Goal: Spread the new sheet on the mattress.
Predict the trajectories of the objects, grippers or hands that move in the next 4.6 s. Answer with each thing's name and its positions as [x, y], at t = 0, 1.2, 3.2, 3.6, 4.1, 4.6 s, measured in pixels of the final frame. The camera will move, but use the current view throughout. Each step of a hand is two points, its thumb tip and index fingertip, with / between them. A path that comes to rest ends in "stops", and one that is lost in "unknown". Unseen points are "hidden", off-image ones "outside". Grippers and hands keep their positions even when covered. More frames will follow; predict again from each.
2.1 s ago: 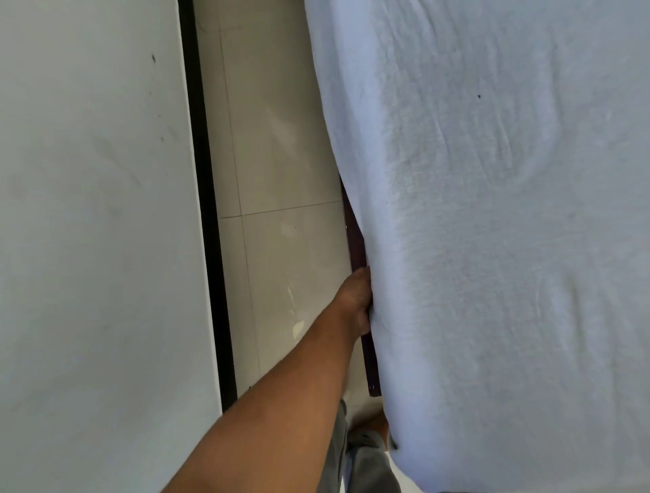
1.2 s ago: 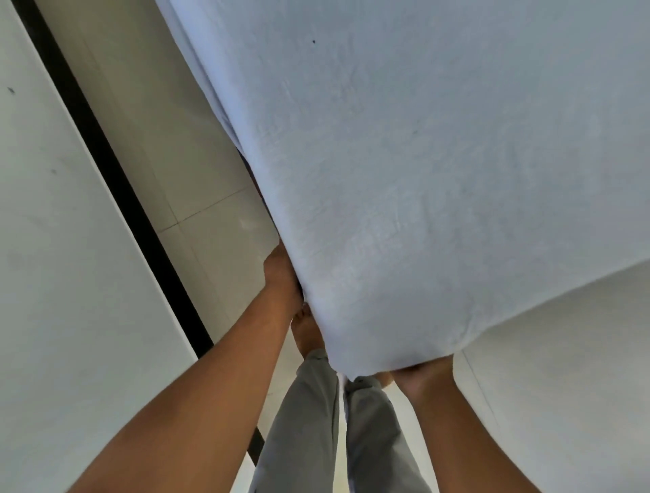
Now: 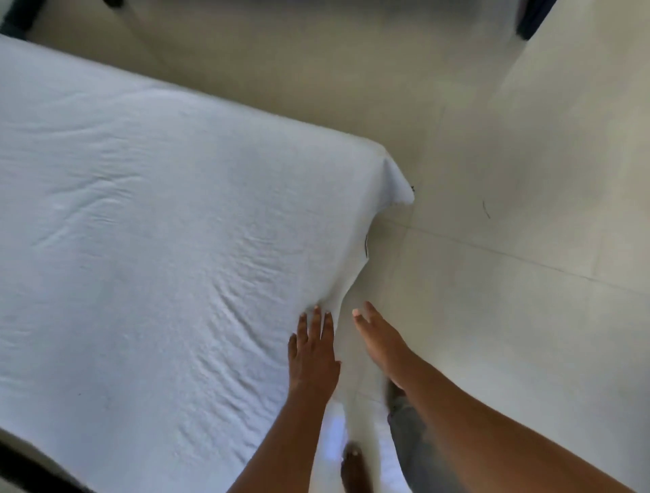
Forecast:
pale blue bed sheet: [152, 244] [258, 142] [271, 97] [216, 135] [187, 155] [96, 98]
left hand: [341, 356]/[326, 308] [392, 151]/[377, 155] [360, 114]/[351, 131] [351, 131]/[339, 151] [356, 128]/[340, 142] [336, 118]/[317, 124]

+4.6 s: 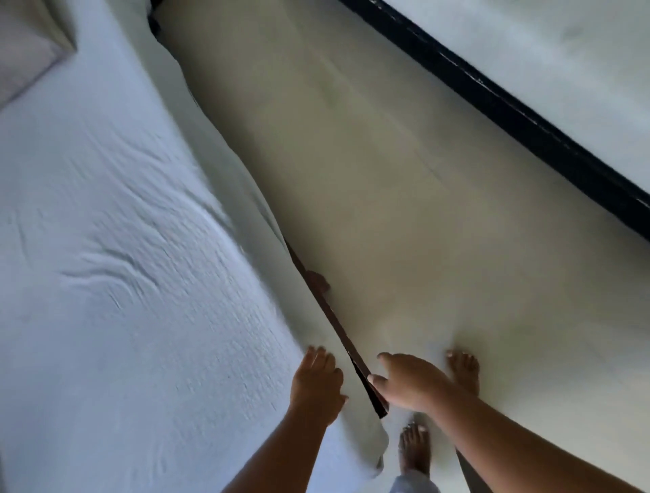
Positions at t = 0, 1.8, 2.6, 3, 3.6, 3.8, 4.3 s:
pale blue bed sheet: [112, 274] [148, 248] [143, 226] [134, 234] [111, 237] stops
left hand: [348, 393]/[334, 362] [208, 137]/[215, 134] [168, 63]/[170, 58] [141, 20]/[144, 27] outside/[58, 10] outside outside
right hand: [369, 373]/[381, 367] [182, 92]/[181, 112] outside/[126, 7] [124, 4]/[133, 25] outside outside outside

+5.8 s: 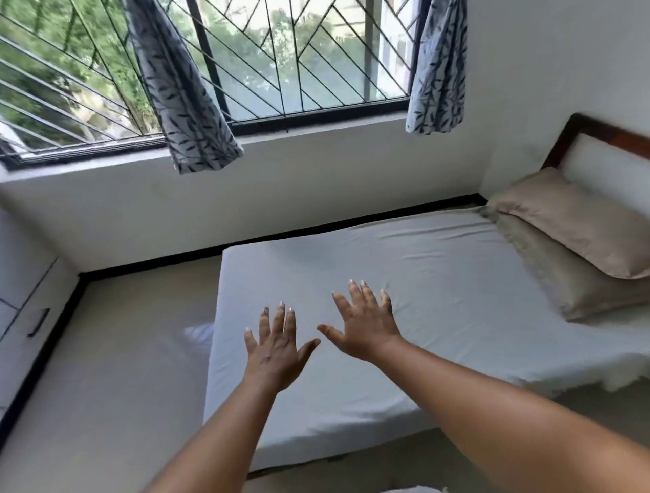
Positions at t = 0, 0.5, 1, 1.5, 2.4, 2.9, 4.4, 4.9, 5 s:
pale blue bed sheet: [427, 305] [427, 305] [427, 305] [427, 305] [427, 305] [427, 305] [389, 317] stops
left hand: [315, 337]/[288, 308] [333, 338]/[308, 307] [436, 327]/[410, 294] [551, 313]/[505, 285] [466, 365]/[430, 331] [365, 417]/[335, 379] [368, 422]/[372, 424] [382, 425]/[375, 397] [379, 432]/[375, 400]
right hand: [322, 323]/[337, 288] [345, 325]/[362, 295] [476, 315]/[494, 295] [583, 306]/[592, 286] [486, 336]/[483, 308] [397, 392]/[408, 362] [434, 402]/[429, 402] [424, 414]/[414, 386] [427, 420]/[415, 389]

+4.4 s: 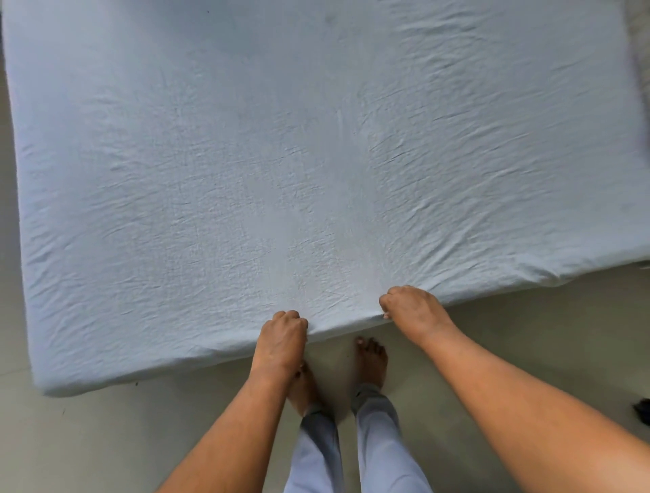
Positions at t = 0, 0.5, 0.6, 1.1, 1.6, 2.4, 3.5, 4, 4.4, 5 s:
pale blue bed sheet: [355, 152] [350, 155] [349, 153] [370, 142] [351, 153] stops
left hand: [291, 337]/[298, 340] [313, 340]/[308, 298] [308, 349]/[307, 302] [317, 376]/[309, 327] [162, 419]/[97, 315] unknown
right hand: [399, 308]/[391, 312] [381, 324]/[373, 282] [383, 333]/[375, 286] [375, 347]/[371, 297] [208, 398]/[262, 269] unknown

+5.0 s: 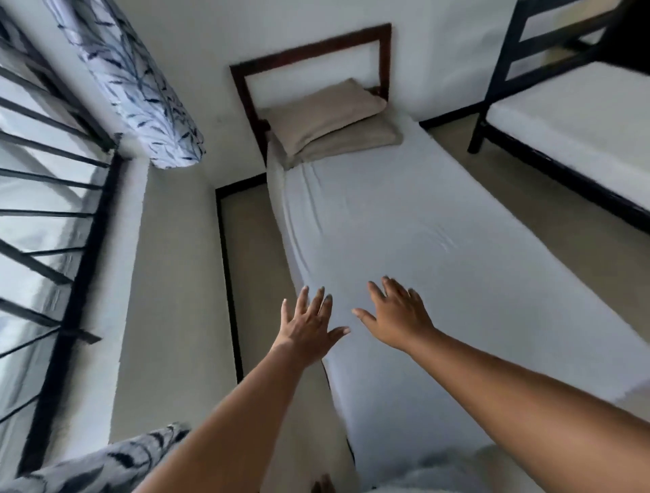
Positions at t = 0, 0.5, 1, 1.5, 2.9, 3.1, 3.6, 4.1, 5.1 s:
pale blue bed sheet: [416, 259] [416, 259] [416, 259] [416, 259] [343, 185] [337, 188] [325, 178] [335, 184] [351, 217]
left hand: [349, 325]/[326, 292] [343, 314]/[327, 284] [286, 244]/[279, 227] [261, 188]/[257, 178] [279, 173]/[274, 180] [281, 174]/[278, 181] [267, 174]/[265, 182] [279, 181]/[277, 192] [287, 207]/[285, 213]
right hand: [357, 308]/[372, 280] [344, 306]/[367, 280] [284, 230]/[316, 225] [257, 171]/[285, 176] [279, 173]/[284, 178] [282, 182]/[290, 184] [279, 191]/[290, 190] [286, 199]/[302, 197] [298, 238]/[295, 239]

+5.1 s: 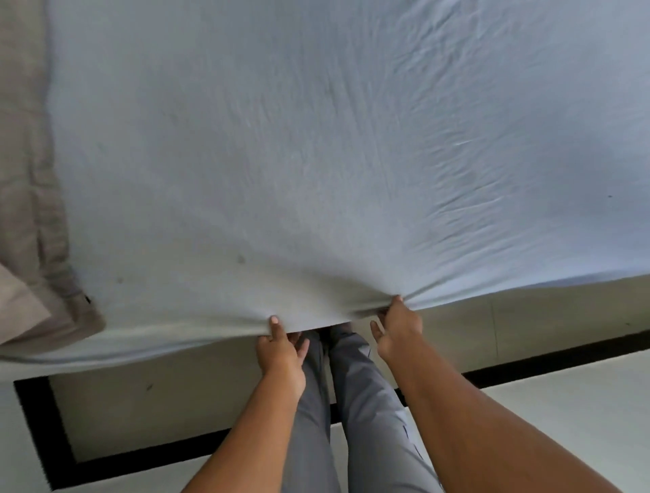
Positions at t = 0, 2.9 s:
pale blue bed sheet: [355, 152] [291, 148]
left hand: [271, 317]/[285, 321] [240, 293]/[205, 285]
right hand: [397, 295]/[386, 301] [348, 262]/[385, 242]

